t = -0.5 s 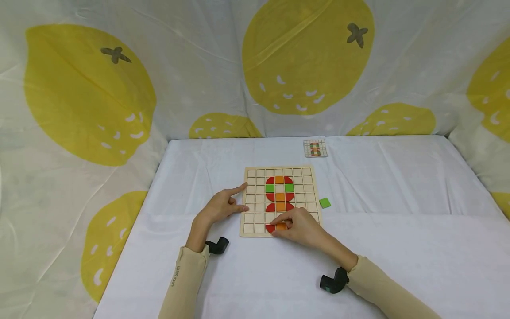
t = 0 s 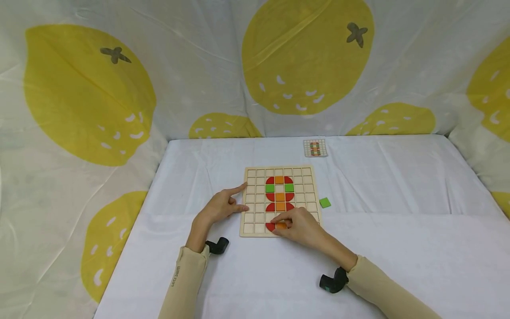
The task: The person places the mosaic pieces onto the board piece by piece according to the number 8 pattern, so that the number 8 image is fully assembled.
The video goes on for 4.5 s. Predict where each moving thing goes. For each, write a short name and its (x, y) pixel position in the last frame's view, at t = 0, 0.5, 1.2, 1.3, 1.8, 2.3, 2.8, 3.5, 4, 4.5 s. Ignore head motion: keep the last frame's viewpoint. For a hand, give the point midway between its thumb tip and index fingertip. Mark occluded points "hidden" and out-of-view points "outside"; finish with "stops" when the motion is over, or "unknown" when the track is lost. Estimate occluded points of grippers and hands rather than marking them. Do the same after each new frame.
green square mosaic piece: (324, 203) (324, 203) (324, 203) (324, 203) (324, 203) (324, 203) (326, 202) (288, 210) (272, 216) (271, 217)
right hand: (267, 230) (266, 230) (281, 222) (294, 214) (323, 203) (324, 204) (326, 204) (287, 213) (269, 219) (267, 219)

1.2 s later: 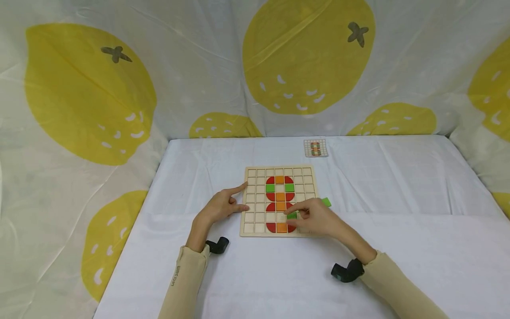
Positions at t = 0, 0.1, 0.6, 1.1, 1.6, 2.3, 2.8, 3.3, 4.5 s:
green square mosaic piece: (326, 202) (326, 202) (326, 202) (325, 202) (327, 202) (288, 210) (273, 216) stops
right hand: (281, 222) (294, 214) (324, 202) (324, 204) (326, 203) (287, 213) (269, 218) stops

